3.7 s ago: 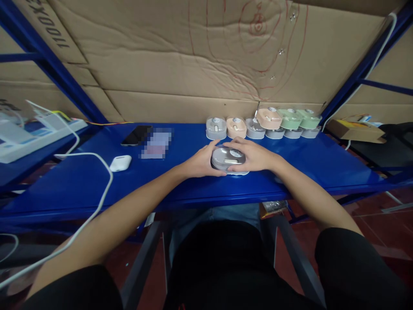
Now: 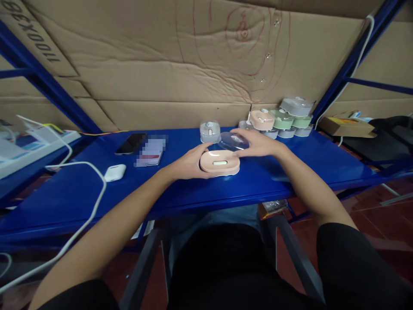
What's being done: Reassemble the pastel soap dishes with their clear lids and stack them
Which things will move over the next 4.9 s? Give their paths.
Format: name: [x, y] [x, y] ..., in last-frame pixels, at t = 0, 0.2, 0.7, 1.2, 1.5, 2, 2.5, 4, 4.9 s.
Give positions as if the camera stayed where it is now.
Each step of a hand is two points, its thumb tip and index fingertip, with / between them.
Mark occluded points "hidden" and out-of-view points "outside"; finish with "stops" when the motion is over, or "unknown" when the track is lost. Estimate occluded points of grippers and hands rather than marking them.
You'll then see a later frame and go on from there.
peach soap dish insert: [219, 162] [223, 165] [217, 149] [201, 148] [202, 149] [214, 147] [224, 163] [221, 161] [236, 114]
clear soap dish lid: [234, 141] [240, 138] [241, 140] [238, 144] [239, 145] [241, 145] [239, 145] [222, 155] [238, 108]
cream soap dish base: [223, 174] [223, 174] [223, 174] [223, 174] [223, 174] [223, 174] [223, 174] [223, 173] [232, 125]
left hand: [214, 177]/[216, 146] [216, 179]/[224, 163] [212, 159]/[212, 154] [201, 159]/[197, 153] [201, 163]/[199, 152] [209, 163]/[208, 152] [219, 177]/[223, 154] [223, 174]/[217, 142] [209, 159]/[201, 132]
right hand: [231, 158]/[226, 135] [236, 148]/[238, 135] [235, 147]/[237, 137] [236, 158]/[236, 140] [236, 159]/[236, 141] [236, 158]/[237, 141] [238, 157]/[235, 142] [221, 172]/[210, 148] [238, 134]/[245, 103]

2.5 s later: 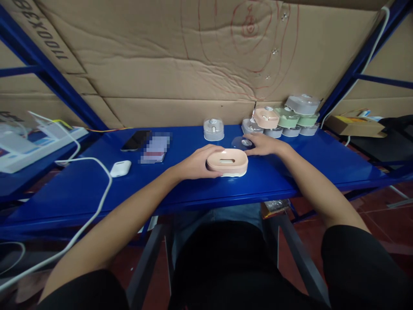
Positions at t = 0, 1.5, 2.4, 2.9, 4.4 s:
peach soap dish insert: [227, 161] [225, 158] [241, 112] [280, 100] [281, 106]
clear soap dish lid: [243, 143] [225, 153] [242, 106] [280, 94] [281, 100]
cream soap dish base: [229, 174] [230, 170] [236, 123] hidden hidden
grey soap dish insert: [214, 130] [214, 130] [214, 130] [214, 130] [221, 151]
clear soap dish lid: [214, 125] [214, 125] [214, 125] [214, 125] [220, 144]
left hand: [222, 175]/[226, 152] [226, 172]/[221, 140] [212, 157]/[204, 130] [214, 159]/[210, 138] [214, 160]/[205, 131]
right hand: [241, 155]/[238, 140] [224, 170]/[213, 146] [242, 132]/[249, 101] [273, 108]/[288, 94] [211, 155]/[219, 135]

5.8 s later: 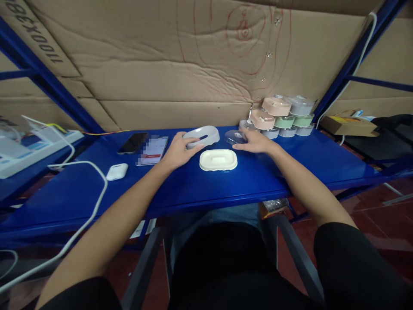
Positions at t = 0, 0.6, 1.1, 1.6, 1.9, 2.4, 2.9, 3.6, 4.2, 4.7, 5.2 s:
grey soap dish insert: [202, 137] [201, 143] [219, 153] [220, 159] [220, 160] [219, 159] [217, 158] [300, 74] [293, 92] [293, 92] [286, 91]
clear soap dish lid: [236, 137] [236, 142] [238, 142] [236, 139] [223, 147] [218, 153] [217, 153] [300, 70] [294, 86] [294, 86] [288, 86]
cream soap dish base: [218, 160] [218, 160] [218, 160] [218, 160] [218, 160] [222, 170] [218, 170] hidden hidden hidden hidden
left hand: [203, 145]/[200, 140] [203, 154]/[198, 146] [214, 166]/[213, 156] [216, 173]/[216, 145] [216, 175]/[212, 139] [216, 173]/[215, 145] [215, 172]/[212, 147] [210, 152]/[204, 136] [210, 156]/[207, 141] [210, 157]/[208, 146] [210, 157]/[208, 147]
right hand: [232, 147]/[237, 134] [233, 155]/[236, 139] [234, 155]/[236, 141] [235, 149]/[238, 133] [225, 162]/[216, 140] [221, 169]/[211, 145] [221, 174]/[211, 145] [289, 87]/[311, 67] [317, 75]/[323, 78] unknown

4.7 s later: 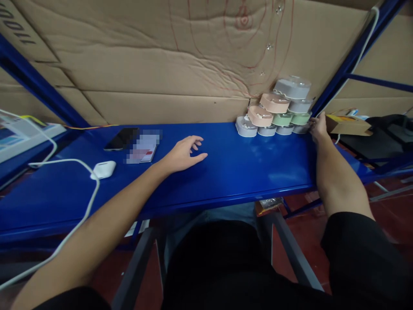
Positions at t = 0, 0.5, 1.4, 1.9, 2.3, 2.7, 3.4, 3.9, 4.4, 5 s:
grey soap dish: [299, 106] [293, 106] [258, 106] [238, 106] [234, 106] [234, 106] [234, 106] [234, 106] hidden hidden
clear soap dish lid: [300, 102] [294, 101] [259, 101] [238, 101] [235, 100] [235, 100] [235, 100] [235, 100] hidden hidden
peach soap dish insert: [275, 104] [267, 104] [231, 105] [210, 105] [206, 104] [206, 104] [206, 104] [206, 104] [203, 104] [199, 103]
clear soap dish lid: [276, 98] [268, 98] [231, 98] [210, 99] [206, 98] [206, 98] [206, 98] [206, 98] [203, 97] [198, 95]
grey soap dish insert: [292, 89] [285, 88] [247, 88] [225, 88] [221, 88] [221, 88] [219, 87] [221, 87] [218, 87] [214, 87]
clear soap dish lid: [294, 83] [286, 82] [248, 81] [225, 81] [220, 81] [220, 81] [219, 80] [221, 79] [218, 79] [213, 80]
stack of pastel soap dishes: [271, 123] [268, 123] [237, 125] [218, 125] [215, 125] [215, 125] [215, 125] [215, 125] [212, 125] [208, 124]
left hand: [206, 155]/[204, 143] [206, 155]/[204, 144] [200, 150]/[194, 133] [191, 146]/[182, 135] [191, 147]/[182, 138] [191, 144]/[184, 133] [204, 153]/[203, 154] stops

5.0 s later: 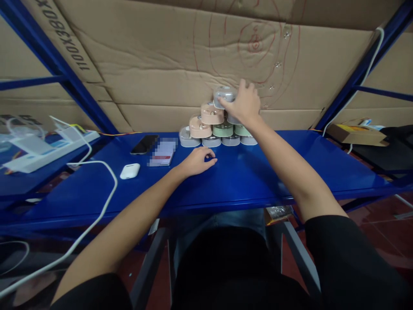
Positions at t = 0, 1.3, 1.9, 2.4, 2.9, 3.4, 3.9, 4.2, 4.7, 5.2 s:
grey soap dish insert: [225, 99] [225, 163] [223, 163] [218, 146] [212, 152] [213, 148] [210, 151] [210, 146] [229, 164] [232, 166]
clear soap dish lid: [225, 93] [225, 158] [248, 140] [248, 151] [248, 152] [247, 151] [247, 152] [247, 152] [249, 150] [247, 141]
left hand: [215, 160]/[215, 161] [223, 176]/[222, 148] [223, 175]/[224, 159] [216, 153]/[212, 154] [212, 159]/[206, 157] [214, 156]/[207, 154] [211, 161]/[204, 155] [211, 158]/[204, 151] [226, 178]/[226, 159] [227, 182]/[226, 149]
right hand: [222, 93]/[238, 87] [232, 180]/[221, 150] [243, 149]/[243, 141] [250, 165]/[247, 146] [251, 167]/[244, 146] [241, 162]/[238, 149] [246, 164]/[241, 147] [246, 164]/[240, 147] [246, 162]/[243, 148] [242, 155]/[242, 136]

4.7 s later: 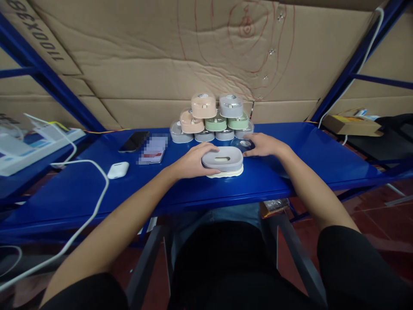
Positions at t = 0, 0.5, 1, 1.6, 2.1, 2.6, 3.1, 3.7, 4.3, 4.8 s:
grey soap dish: [231, 107] [231, 107] [231, 107] [231, 107] [231, 107] [231, 107] [231, 107] [231, 106] [223, 154] [220, 160]
clear soap dish lid: [231, 101] [231, 101] [231, 101] [231, 101] [231, 101] [231, 101] [231, 101] [231, 100] [222, 148] [220, 155]
grey soap dish insert: [223, 159] [225, 162] [225, 162] [226, 159] [285, 139] [265, 129] stops
clear soap dish lid: [244, 145] [241, 135] [225, 154] [226, 154] [284, 134] [265, 124] stops
cream soap dish base: [226, 173] [226, 173] [226, 173] [230, 171] [284, 147] hidden hidden hidden hidden hidden
left hand: [221, 174]/[220, 154] [222, 177]/[220, 144] [225, 176]/[216, 140] [223, 172]/[217, 143] [222, 166]/[216, 143] [221, 167]/[217, 145] [221, 169]/[218, 146] [221, 169]/[219, 148] [216, 165]/[211, 135] [220, 176]/[218, 142]
right hand: [241, 156]/[238, 142] [236, 149]/[237, 130] [223, 168]/[218, 145] [227, 170]/[222, 147] [280, 138]/[288, 130] [266, 120]/[272, 121] [258, 110]/[263, 104] [222, 108]/[233, 97] [234, 160]/[221, 143] [221, 173]/[212, 147]

